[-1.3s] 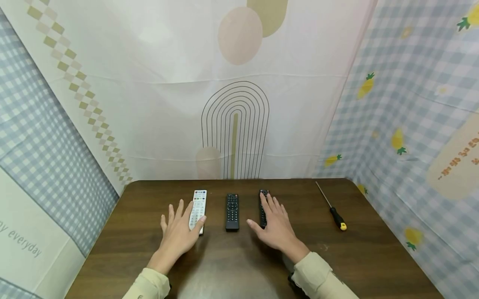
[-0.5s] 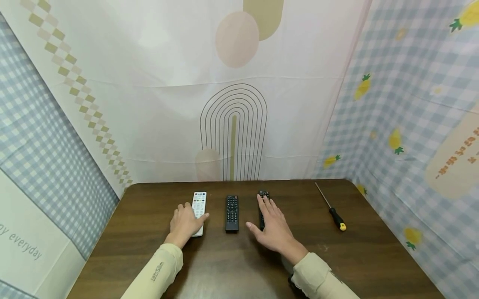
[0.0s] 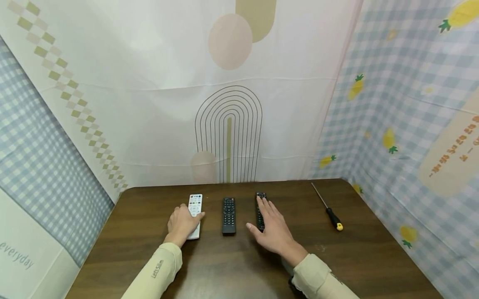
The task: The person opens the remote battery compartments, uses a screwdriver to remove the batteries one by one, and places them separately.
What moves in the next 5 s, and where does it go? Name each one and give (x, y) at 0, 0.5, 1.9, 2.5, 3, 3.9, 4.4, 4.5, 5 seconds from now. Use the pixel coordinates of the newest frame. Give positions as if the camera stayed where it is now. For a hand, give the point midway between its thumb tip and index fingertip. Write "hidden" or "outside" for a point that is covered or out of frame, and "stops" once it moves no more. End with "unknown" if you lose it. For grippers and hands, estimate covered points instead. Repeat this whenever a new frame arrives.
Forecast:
white remote control: (195, 216) (193, 217) (185, 215) (190, 216) (195, 215) (201, 218) (204, 219) stops
white battery cover: hidden hidden (192, 231) (197, 232) (201, 232) (205, 235) stops
left hand: (196, 211) (196, 216) (188, 209) (193, 208) (199, 208) (206, 211) stops

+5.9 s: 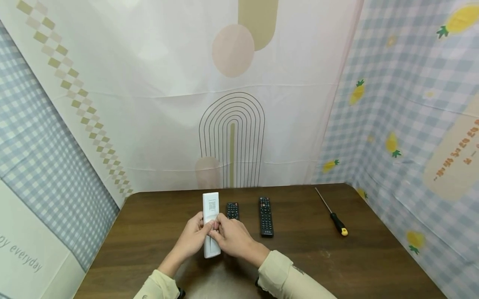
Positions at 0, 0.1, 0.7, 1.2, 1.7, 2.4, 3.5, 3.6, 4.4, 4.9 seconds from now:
white remote control: (211, 224) (212, 224) (205, 223) (192, 226) (189, 225) (187, 228) stops
white battery cover: (212, 241) (212, 241) (219, 237) (239, 224) (238, 223) (238, 222) (240, 221) (240, 221) (216, 245) (207, 253)
blue and silver battery: hidden hidden (209, 239) (197, 241) (193, 238) (188, 236) stops
blue and silver battery: hidden hidden (205, 239) (194, 242) (190, 239) (185, 236) stops
left hand: (215, 217) (215, 217) (208, 216) (196, 219) (193, 219) (188, 225) (176, 227) (176, 231) (181, 243) (178, 243)
right hand: (214, 230) (215, 231) (221, 224) (243, 219) (243, 220) (243, 219) (243, 220) (244, 221) (219, 249) (213, 265)

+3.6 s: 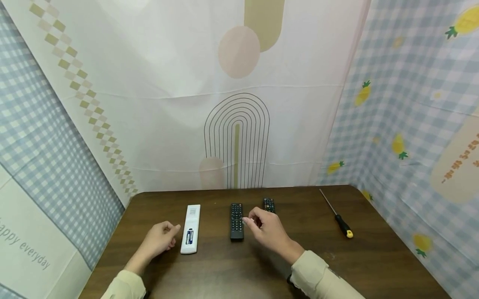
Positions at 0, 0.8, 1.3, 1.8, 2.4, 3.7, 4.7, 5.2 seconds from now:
white battery cover: (245, 222) (221, 245) (211, 253) (210, 254) (211, 245) (213, 241) stops
left hand: (180, 231) (185, 243) (183, 242) (184, 242) (185, 246) (183, 245) stops
right hand: (248, 222) (223, 249) (217, 265) (217, 261) (214, 248) (228, 246) (298, 233) (320, 219)

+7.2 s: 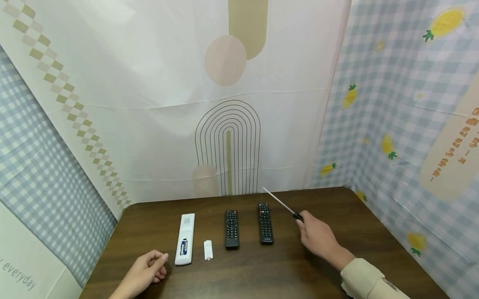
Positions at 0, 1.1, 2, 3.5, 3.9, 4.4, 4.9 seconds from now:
white remote control: (185, 238) (185, 238) (185, 238) (179, 209) (181, 205) stops
screwdriver with black and yellow handle: (295, 214) (269, 234) (269, 236) (262, 235) (241, 242) (234, 240) (232, 239)
blue and silver battery: (185, 248) (185, 248) (185, 248) (187, 219) stops
blue and silver battery: (182, 248) (182, 248) (182, 249) (185, 220) stops
left hand: (170, 257) (174, 256) (188, 236) (184, 207) stops
right hand: (300, 221) (273, 241) (275, 242) (268, 239) (246, 246) (241, 245) (239, 242)

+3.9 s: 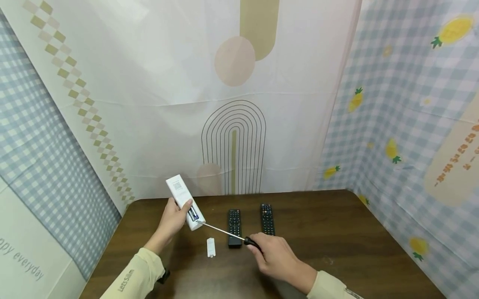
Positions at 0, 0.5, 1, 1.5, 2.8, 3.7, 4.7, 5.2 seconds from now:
white remote control: (186, 203) (183, 203) (185, 202) (182, 202) (183, 207) (181, 209) (180, 209) (177, 209)
screwdriver with black and yellow handle: (245, 240) (239, 237) (237, 237) (232, 239) (229, 241) stops
blue and silver battery: (195, 213) (194, 214) (195, 215) (193, 216) (195, 220) (234, 206) stops
right hand: (249, 244) (244, 243) (242, 240) (238, 244) (234, 246) stops

